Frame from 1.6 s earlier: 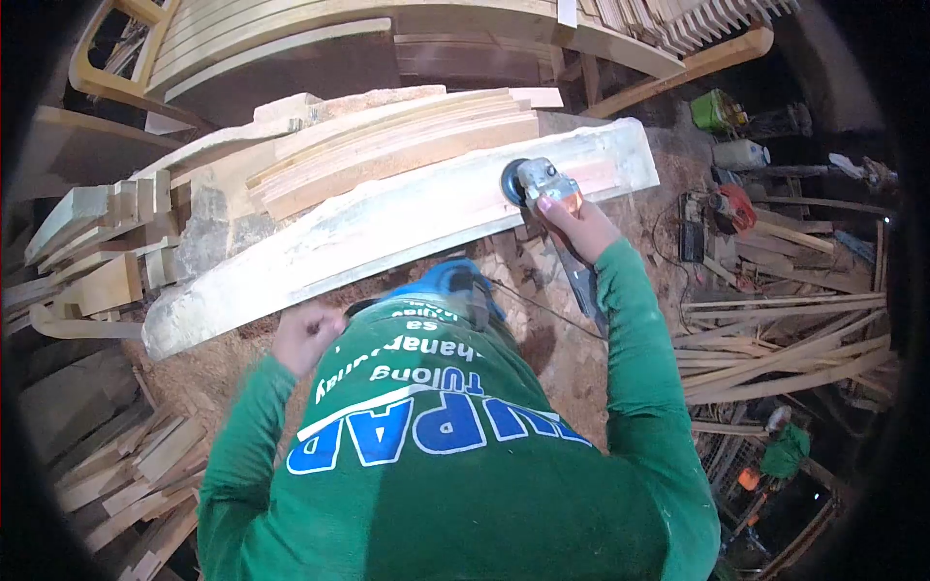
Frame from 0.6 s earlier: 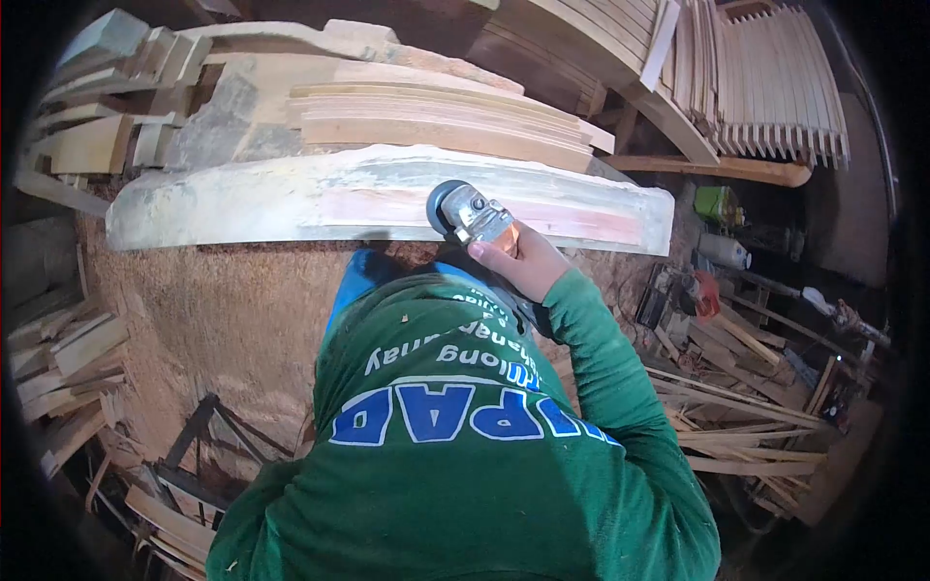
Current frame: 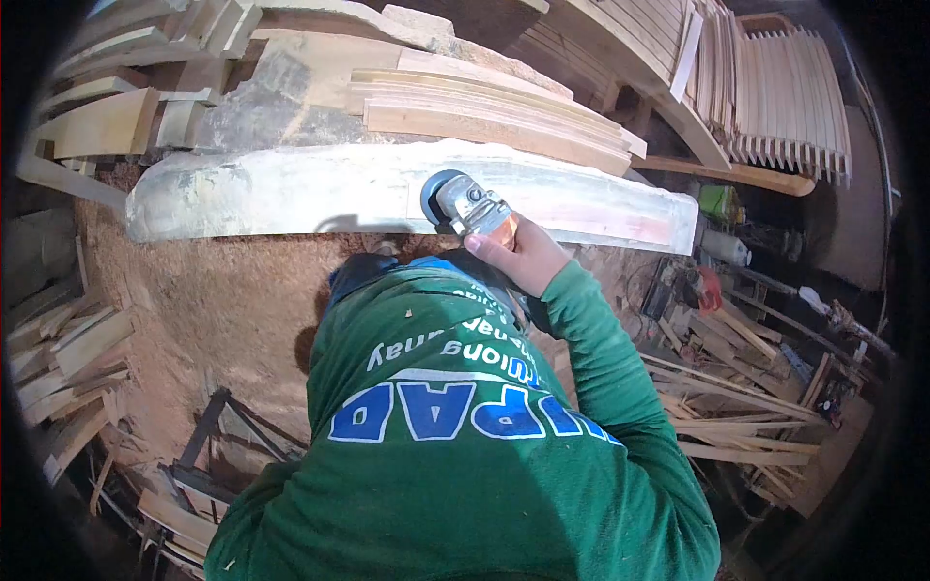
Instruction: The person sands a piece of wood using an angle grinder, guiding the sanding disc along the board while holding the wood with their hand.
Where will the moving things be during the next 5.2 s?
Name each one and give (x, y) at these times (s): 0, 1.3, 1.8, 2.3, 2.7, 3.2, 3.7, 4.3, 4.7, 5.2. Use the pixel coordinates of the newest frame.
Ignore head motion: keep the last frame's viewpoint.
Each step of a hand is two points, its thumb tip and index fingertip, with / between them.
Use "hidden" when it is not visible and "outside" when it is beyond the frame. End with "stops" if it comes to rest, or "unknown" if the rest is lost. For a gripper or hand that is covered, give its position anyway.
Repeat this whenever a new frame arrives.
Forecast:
angle grinder with sanding disc: (481, 215) (663, 252) (686, 259) (596, 227) (503, 217) (475, 207) (600, 220) (677, 244) (689, 261) (634, 250)
left hand: (312, 377)/(316, 380) (345, 327)/(343, 331) (378, 317)/(374, 318) (459, 250)/(459, 233) (368, 209)/(369, 196) (364, 191)/(369, 181) (470, 196)/(470, 179) (539, 193)/(525, 175) (543, 190)/(529, 175) (510, 206)/(500, 188)
right hand: (469, 243)/(477, 224) (664, 255)/(646, 264) (691, 254)/(671, 260) (586, 244)/(582, 239) (488, 240)/(495, 231) (457, 229)/(473, 221) (586, 229)/(581, 228) (678, 242)/(660, 250) (690, 260)/(674, 264) (627, 258)/(616, 260)

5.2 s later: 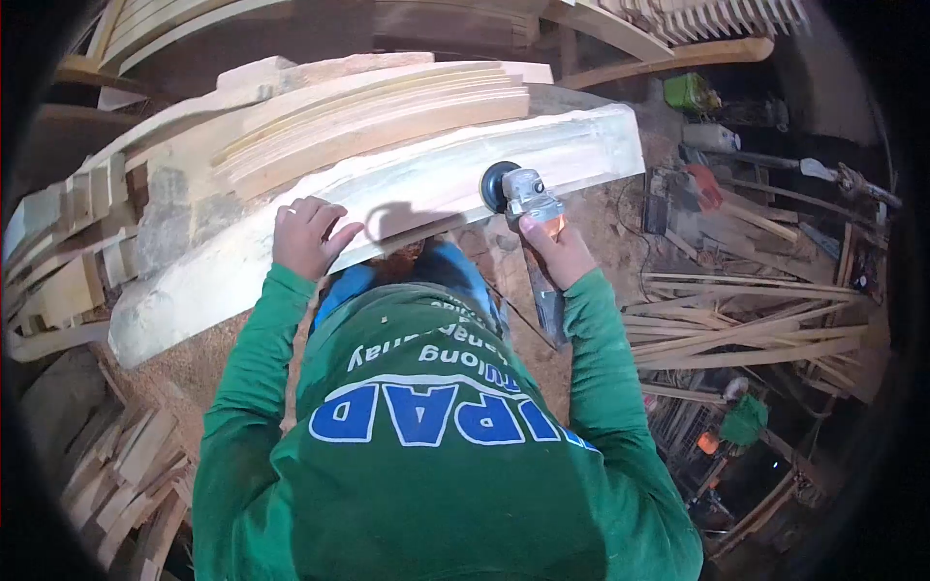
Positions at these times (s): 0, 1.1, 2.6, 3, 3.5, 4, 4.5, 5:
angle grinder with sanding disc: (535, 208) (335, 282) (640, 185) (556, 184) (373, 232) (310, 258) (498, 196) (619, 176)
left hand: (359, 227)/(342, 215) (229, 270)/(224, 264) (462, 202)/(447, 174) (370, 247)/(370, 216) (218, 296)/(191, 274) (242, 292)/(225, 266) (375, 257)/(377, 217) (450, 233)/(461, 191)
right hand: (520, 224)/(522, 224) (318, 318)/(358, 281) (639, 186)/(623, 194) (550, 202)/(548, 201) (358, 266)/(379, 244) (292, 296)/(336, 260) (480, 218)/(492, 216) (616, 174)/(602, 190)

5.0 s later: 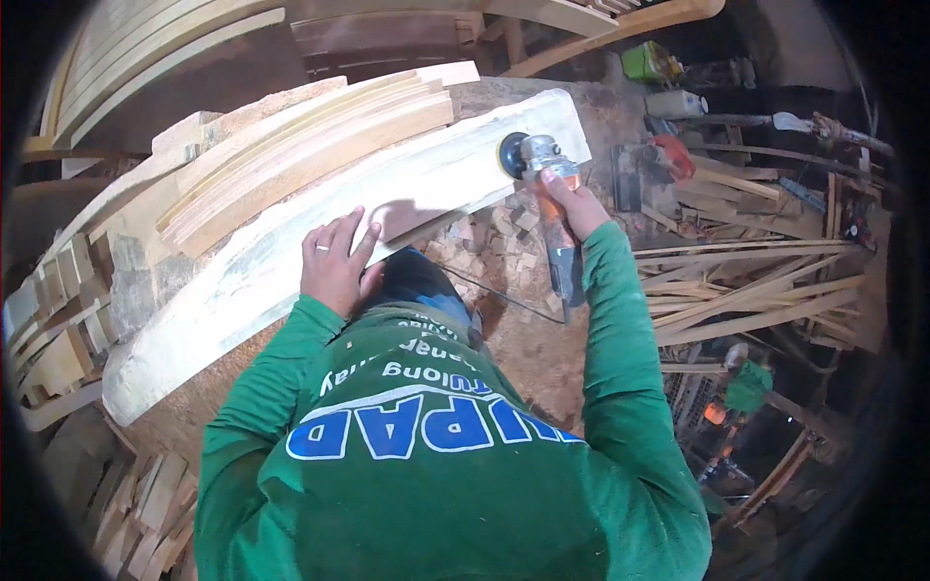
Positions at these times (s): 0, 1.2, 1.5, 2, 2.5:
angle grinder with sanding disc: (552, 173) (602, 240) (580, 243) (490, 248) (340, 267)
long pale wooden slat: (385, 218) (385, 237) (367, 253) (306, 260) (275, 285)
left hand: (374, 268)/(375, 224) (356, 262)/(360, 242) (355, 267)/(361, 248) (334, 265)/(330, 237) (197, 356)/(176, 338)
right hand: (545, 173)/(538, 190) (612, 239)/(590, 240) (587, 248)/(569, 244) (492, 257)/(487, 254) (332, 299)/(354, 273)

